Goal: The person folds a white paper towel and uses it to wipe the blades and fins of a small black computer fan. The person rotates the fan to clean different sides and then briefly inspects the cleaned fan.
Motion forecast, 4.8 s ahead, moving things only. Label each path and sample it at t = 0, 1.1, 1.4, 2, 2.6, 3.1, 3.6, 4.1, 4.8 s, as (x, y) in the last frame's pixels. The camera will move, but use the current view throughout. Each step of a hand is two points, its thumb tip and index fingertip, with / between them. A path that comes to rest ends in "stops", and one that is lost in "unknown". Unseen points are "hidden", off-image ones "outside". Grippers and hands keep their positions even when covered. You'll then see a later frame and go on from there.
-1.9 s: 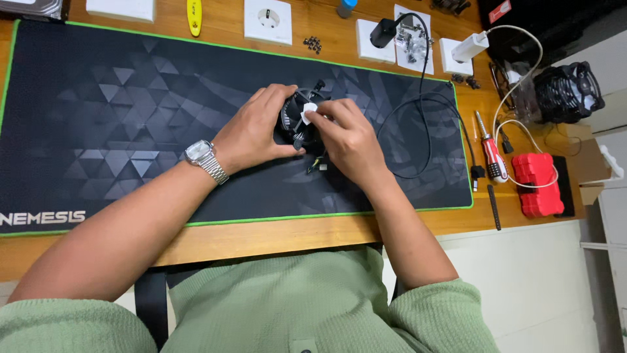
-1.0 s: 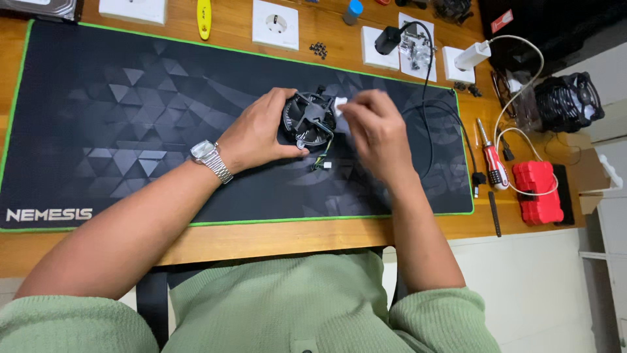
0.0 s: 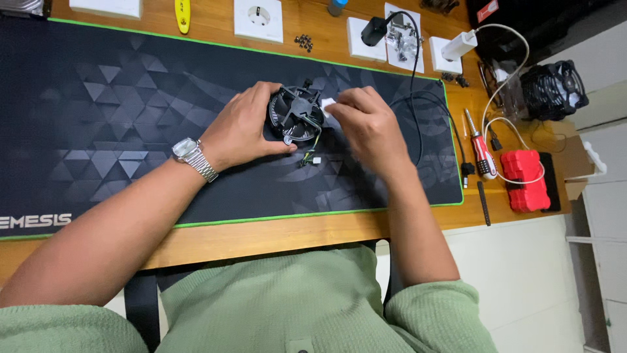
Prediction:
folded white paper towel: (327, 106) (324, 87) (295, 90) (322, 88) (320, 102) (341, 95) (311, 105) (343, 90) (335, 107)
left hand: (292, 150)/(281, 89) (285, 147)/(286, 86) (285, 146)/(290, 84) (280, 145)/(288, 76) (281, 139)/(293, 83) (284, 140)/(293, 83) (285, 143)/(293, 85) (289, 143)/(298, 86) (286, 153)/(292, 84)
right hand: (338, 109)/(329, 114) (335, 88)/(326, 89) (302, 93)/(298, 98) (331, 93)/(328, 93) (329, 106)/(323, 115) (349, 99)/(343, 105) (319, 110)/(314, 114) (354, 94)/(347, 90) (330, 108)/(337, 100)

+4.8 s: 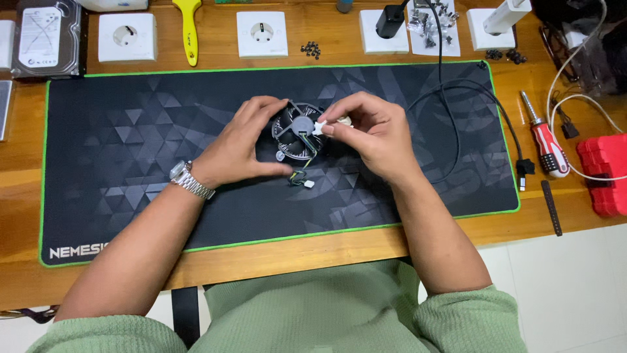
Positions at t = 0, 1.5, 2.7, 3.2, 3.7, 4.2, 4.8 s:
folded white paper towel: (328, 126) (298, 141) (298, 126) (322, 119) (307, 145) (320, 141) (323, 141)
left hand: (290, 174)/(288, 103) (276, 127)/(278, 141) (293, 168)/(289, 100) (293, 168)/(292, 100) (295, 168)/(292, 103) (301, 167)/(297, 104) (308, 175)/(293, 108)
right hand: (323, 127)/(328, 118) (285, 150)/(288, 129) (298, 129)/(289, 125) (319, 124)/(315, 114) (306, 143)/(300, 140) (318, 143)/(315, 138) (324, 142)/(318, 142)

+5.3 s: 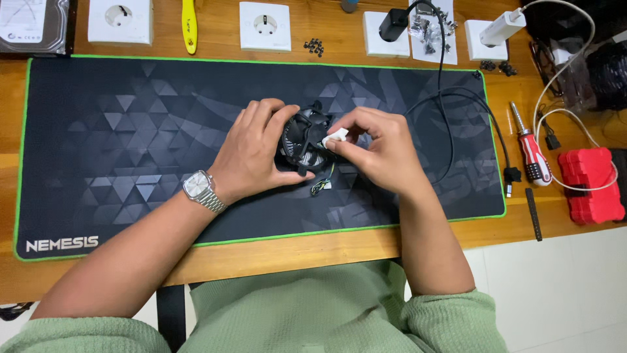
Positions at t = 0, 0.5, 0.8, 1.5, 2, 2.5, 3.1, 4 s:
folded white paper towel: (335, 137) (333, 138) (331, 140) (328, 130) (336, 135) (322, 122) (323, 119) (303, 111)
left hand: (309, 175)/(299, 107) (316, 177)/(299, 107) (311, 176)/(298, 109) (308, 178)/(300, 108) (307, 173)/(301, 108) (307, 171)/(313, 111) (302, 170)/(302, 104) (297, 172)/(294, 102)
right hand: (330, 142)/(331, 134) (329, 140)/(328, 135) (325, 144)/(325, 137) (319, 134)/(320, 127) (329, 139)/(331, 135) (316, 124)/(315, 119) (323, 123)/(317, 113) (315, 116)/(306, 122)

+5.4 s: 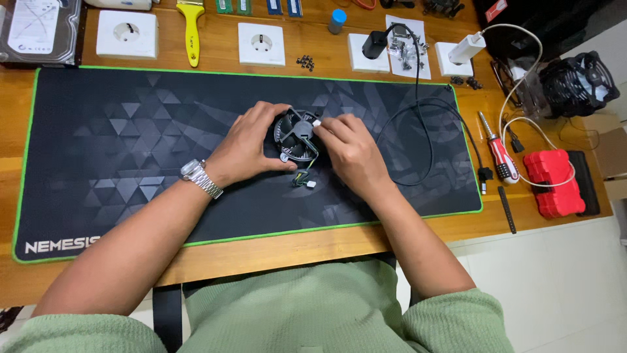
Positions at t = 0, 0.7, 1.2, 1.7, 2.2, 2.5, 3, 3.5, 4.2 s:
folded white paper towel: (316, 124) (290, 109) (310, 133) (313, 141) (296, 129) (283, 133) (300, 119) (312, 89) (325, 115)
right hand: (325, 132)/(316, 133) (298, 114)/(294, 118) (320, 137)/(314, 141) (322, 147)/(316, 149) (305, 133)/(299, 137) (294, 136)/(286, 142) (309, 124)/(304, 127) (320, 94)/(314, 94) (336, 120)/(328, 122)

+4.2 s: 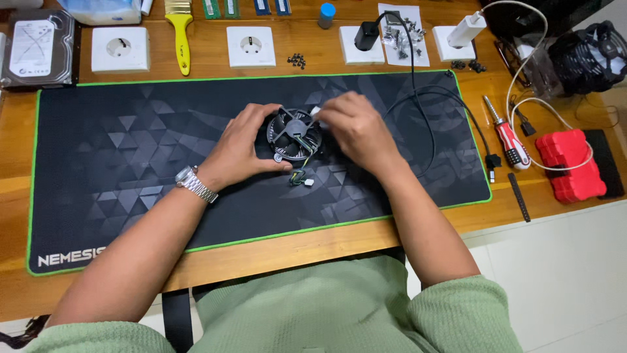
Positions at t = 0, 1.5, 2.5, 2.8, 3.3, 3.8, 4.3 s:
small black computer fan with heatsink: (294, 134) (296, 134) (294, 147) (294, 148) (298, 150) (297, 151) (298, 142)
folded white paper towel: (315, 112) (327, 118) (324, 129) (323, 129) (322, 130) (328, 137) (325, 142)
left hand: (289, 171)/(281, 106) (303, 161)/(292, 109) (291, 159)/(301, 121) (292, 163)/(302, 122) (280, 150)/(298, 117) (279, 131)/(275, 117) (319, 173)/(295, 110)
right hand: (327, 116)/(319, 119) (331, 125)/(334, 120) (317, 130)/(320, 125) (317, 129)/(319, 128) (313, 133)/(314, 129) (317, 141)/(320, 135) (315, 144)/(316, 137)

